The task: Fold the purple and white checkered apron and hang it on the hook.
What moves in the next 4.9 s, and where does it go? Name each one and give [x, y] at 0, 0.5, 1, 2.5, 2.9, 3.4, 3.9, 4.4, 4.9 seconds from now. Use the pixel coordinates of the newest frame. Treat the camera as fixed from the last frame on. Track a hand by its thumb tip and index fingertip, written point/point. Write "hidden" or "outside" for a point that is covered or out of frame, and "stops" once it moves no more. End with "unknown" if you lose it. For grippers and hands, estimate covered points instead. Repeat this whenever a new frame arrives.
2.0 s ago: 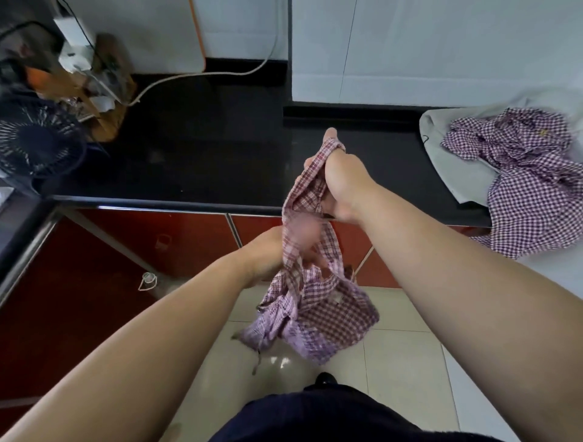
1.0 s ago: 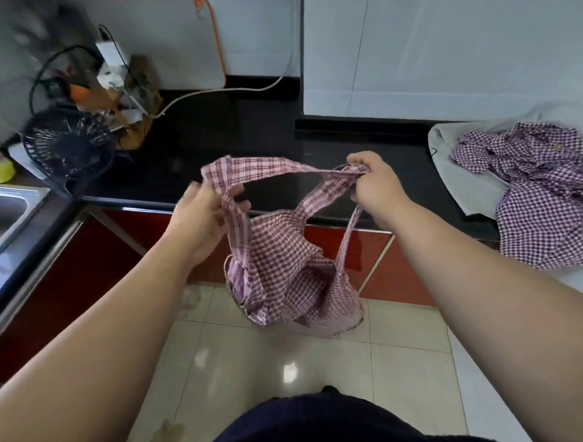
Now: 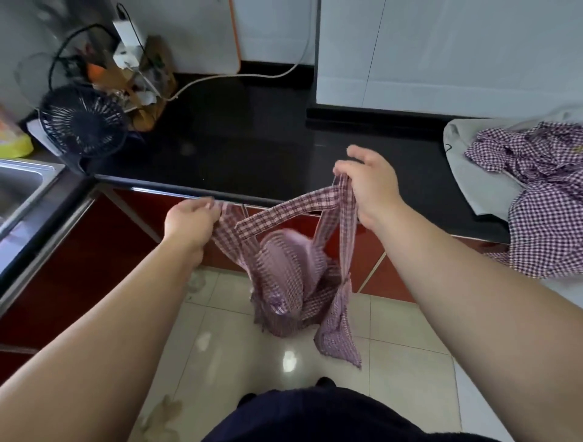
purple and white checkered apron: [291, 273] [279, 272] [287, 262] [234, 121] [247, 144] [250, 163] [249, 148] [244, 144] [241, 147]
left hand: [220, 205]/[215, 201] [192, 186]/[187, 172] [199, 181]/[192, 156] outside [221, 103]/[221, 102] [224, 157]/[221, 131] [220, 127]/[213, 128] [239, 138]/[221, 138] [237, 136]/[240, 141]
right hand: [336, 172]/[343, 153] [337, 170]/[340, 154] [338, 160]/[336, 130] outside [276, 89]/[283, 99] [278, 137]/[287, 134] [270, 130]/[287, 129] [262, 108]/[264, 112] [257, 127]/[255, 126]

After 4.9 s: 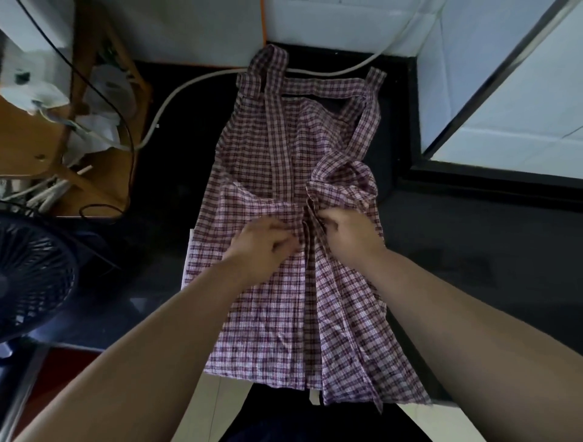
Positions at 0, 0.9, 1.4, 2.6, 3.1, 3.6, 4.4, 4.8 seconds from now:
purple and white checkered apron: [301, 255] [301, 230] [294, 236] [319, 273] [329, 272] [337, 284] [341, 283] [321, 273]
left hand: [294, 239]/[294, 238] [254, 196]/[246, 174] [215, 286]/[196, 274] [284, 345]/[291, 294] [389, 352]/[383, 316] [394, 332]/[387, 301] [329, 293]/[304, 278] [263, 288]/[249, 266]
right hand: [330, 219]/[319, 206] [333, 178]/[340, 156] [290, 272]/[303, 244] [494, 289]/[498, 276] [470, 307]/[489, 344] [448, 377]/[456, 381] [449, 321]/[456, 347] [383, 289]/[385, 307]

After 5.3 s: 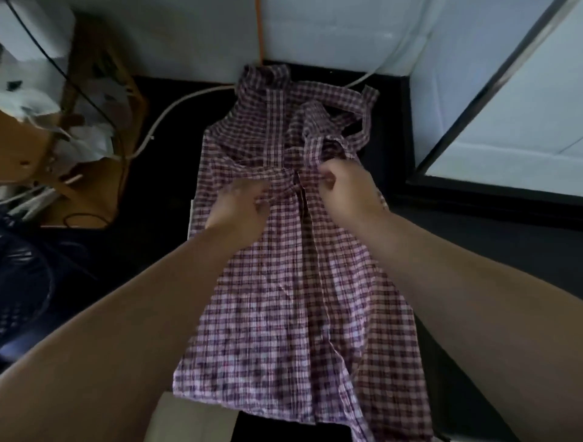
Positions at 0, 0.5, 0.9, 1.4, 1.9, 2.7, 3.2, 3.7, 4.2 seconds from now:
purple and white checkered apron: [296, 260] [295, 256] [292, 256] [301, 264] [315, 269] [310, 271] stops
left hand: [267, 198]/[268, 179] [268, 214]/[268, 216] [263, 202]/[266, 208] [256, 198]/[256, 211] [259, 215]/[257, 218] [327, 208]/[313, 198] [322, 222]/[307, 206] [316, 220]/[311, 215] [317, 202]/[310, 211]
right hand: [320, 174]/[316, 159] [293, 202]/[296, 197] [294, 169]/[291, 172] [383, 187]/[389, 188] [430, 174]/[434, 163] [365, 204]/[342, 183] [330, 212]/[348, 225] [383, 170]/[385, 167] [378, 176]/[374, 175]

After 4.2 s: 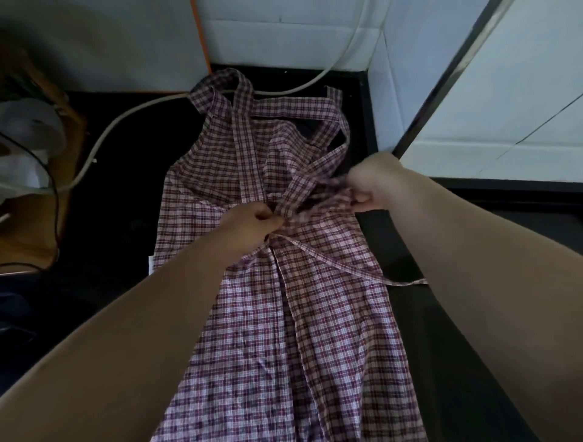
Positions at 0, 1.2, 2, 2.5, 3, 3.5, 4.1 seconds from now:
purple and white checkered apron: [282, 296] [274, 288] [256, 288] [263, 280] [259, 274] [260, 283] [263, 281]
left hand: [284, 216]/[277, 226] [178, 341]/[158, 320] [144, 319]/[133, 327] [180, 202]/[182, 186] [166, 219]/[154, 195] [244, 312]/[241, 269] [259, 267]/[249, 216]
right hand: [345, 182]/[340, 182] [272, 320]/[283, 294] [232, 295]/[271, 269] [254, 234]/[250, 233] [259, 214]/[270, 186] [275, 272]/[272, 285] [277, 265]/[290, 239]

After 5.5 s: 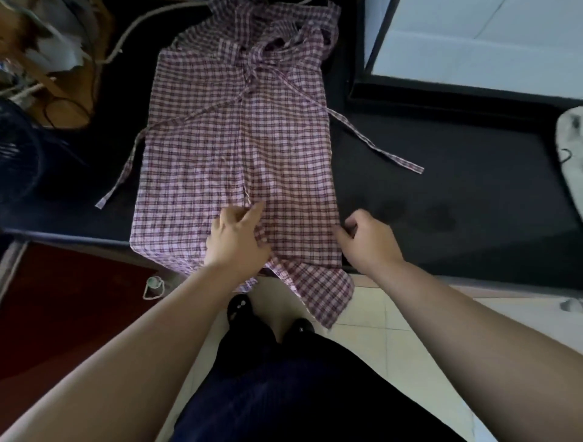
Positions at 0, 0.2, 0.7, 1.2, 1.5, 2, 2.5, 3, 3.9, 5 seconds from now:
purple and white checkered apron: [241, 146] [243, 154] [243, 150] [246, 169] [249, 172] [246, 167] [244, 167] [246, 158] [246, 142] [245, 137]
left hand: [266, 241]/[260, 198] [295, 229]/[295, 217] [319, 235]/[334, 233] [319, 230]/[339, 203] [278, 245]/[247, 219] [257, 243]/[240, 228] [233, 255]/[223, 237] [240, 237]/[244, 223] [215, 129]/[216, 121] [161, 106]/[138, 78]
right hand: [333, 224]/[343, 230] [328, 259]/[345, 266] [345, 274]/[337, 272] [338, 331]/[334, 334] [339, 245]/[344, 232] [302, 255]/[321, 227] [292, 253]/[318, 225] [306, 223]/[317, 223] [258, 106]/[270, 107] [309, 104]/[334, 68]

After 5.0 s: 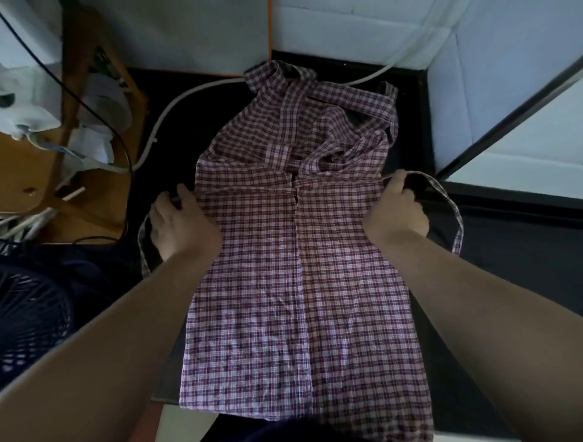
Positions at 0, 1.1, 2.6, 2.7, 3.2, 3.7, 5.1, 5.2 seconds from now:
purple and white checkered apron: [299, 251] [290, 227] [297, 268] [296, 271] [295, 251] [297, 237] [292, 241] [292, 240]
left hand: [203, 216]/[178, 183] [260, 244]/[248, 210] [260, 431]/[271, 375] [256, 430]/[269, 402] [265, 339]/[255, 334] [288, 361]/[294, 333] [261, 406]/[261, 341] [264, 390]/[265, 327]
right hand: [371, 211]/[400, 171] [292, 257]/[308, 221] [320, 435]/[313, 372] [329, 421]/[317, 387] [323, 344]/[335, 337] [345, 336]/[346, 330] [301, 360]/[310, 356] [303, 354]/[318, 367]

